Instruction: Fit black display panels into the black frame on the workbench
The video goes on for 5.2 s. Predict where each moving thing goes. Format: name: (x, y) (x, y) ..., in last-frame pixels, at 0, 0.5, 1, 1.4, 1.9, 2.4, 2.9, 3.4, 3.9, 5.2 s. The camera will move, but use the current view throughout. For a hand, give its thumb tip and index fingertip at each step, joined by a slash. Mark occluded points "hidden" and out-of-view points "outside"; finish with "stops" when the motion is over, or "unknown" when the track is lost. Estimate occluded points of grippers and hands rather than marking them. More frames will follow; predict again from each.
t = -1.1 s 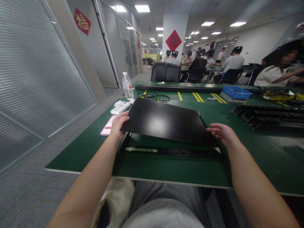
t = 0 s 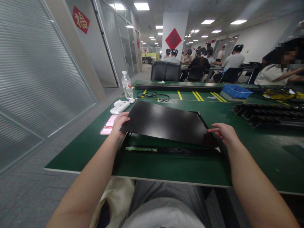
left hand: (130, 118)/(129, 114) (133, 119)/(131, 115) (133, 120)/(132, 115) (134, 121)/(132, 116) (133, 117)/(134, 114) (133, 118)/(135, 115) (134, 121)/(134, 117) (134, 122)/(134, 118) (134, 121)/(136, 117) (134, 122)/(139, 114)

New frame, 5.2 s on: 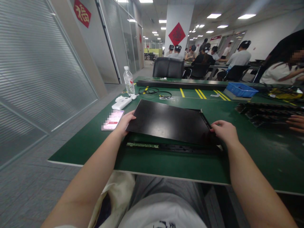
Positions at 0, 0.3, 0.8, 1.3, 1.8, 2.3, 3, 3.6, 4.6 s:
left hand: (136, 118)/(141, 110) (136, 119)/(141, 110) (136, 119)/(141, 111) (136, 119)/(142, 111) (136, 119)/(141, 112) (136, 118)/(137, 113) (136, 117)/(136, 114) (139, 119)/(137, 115) (138, 120)/(139, 115)

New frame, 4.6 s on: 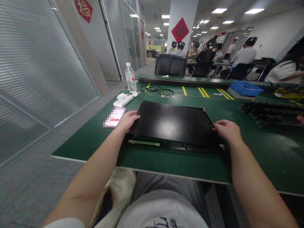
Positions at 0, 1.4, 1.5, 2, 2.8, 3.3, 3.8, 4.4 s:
left hand: (140, 117)/(140, 113) (142, 119)/(140, 115) (142, 120)/(141, 118) (142, 121)/(140, 120) (140, 122)/(139, 119) (140, 122)/(140, 119) (140, 122)/(139, 119) (144, 123)/(142, 115)

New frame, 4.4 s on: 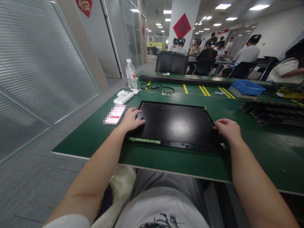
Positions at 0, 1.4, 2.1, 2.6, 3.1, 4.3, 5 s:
left hand: (144, 121)/(142, 113) (140, 138)/(146, 116) (140, 137)/(148, 118) (140, 136)/(148, 119) (140, 136)/(148, 121) (136, 119)/(140, 117) (135, 119)/(139, 118)

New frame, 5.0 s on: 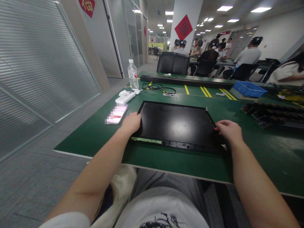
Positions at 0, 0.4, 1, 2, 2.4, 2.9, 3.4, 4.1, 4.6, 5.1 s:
black display panel: (174, 123) (174, 123) (174, 123) (174, 123) (174, 122) (175, 119) (176, 119) (174, 116) (175, 113) (181, 110)
left hand: (136, 119)/(140, 118) (137, 119)/(139, 119) (136, 119)/(140, 118) (135, 118)/(138, 113) (136, 119)/(137, 118) (141, 113)/(143, 109) (146, 113)/(138, 107) (142, 113)/(146, 106) (147, 111)/(146, 102) (137, 105)/(139, 101)
right hand: (217, 126)/(216, 126) (217, 125)/(216, 125) (217, 126)/(215, 125) (218, 129)/(217, 128) (216, 128)/(215, 128) (218, 129)/(216, 128) (217, 128)/(216, 128) (216, 129)/(215, 127) (214, 124)/(213, 123) (226, 116)/(215, 118)

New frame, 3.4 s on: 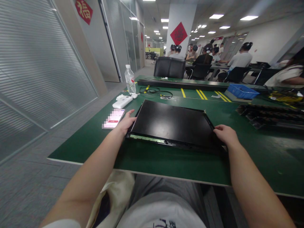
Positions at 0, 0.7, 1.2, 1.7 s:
black display panel: (173, 122) (171, 119) (172, 117) (177, 113)
left hand: (143, 117)/(135, 111) (139, 117)/(143, 110) (144, 115)/(143, 106) (134, 109)/(136, 106)
right hand: (214, 130)/(213, 130) (213, 131)/(212, 129) (211, 126)/(209, 125) (221, 118)/(211, 120)

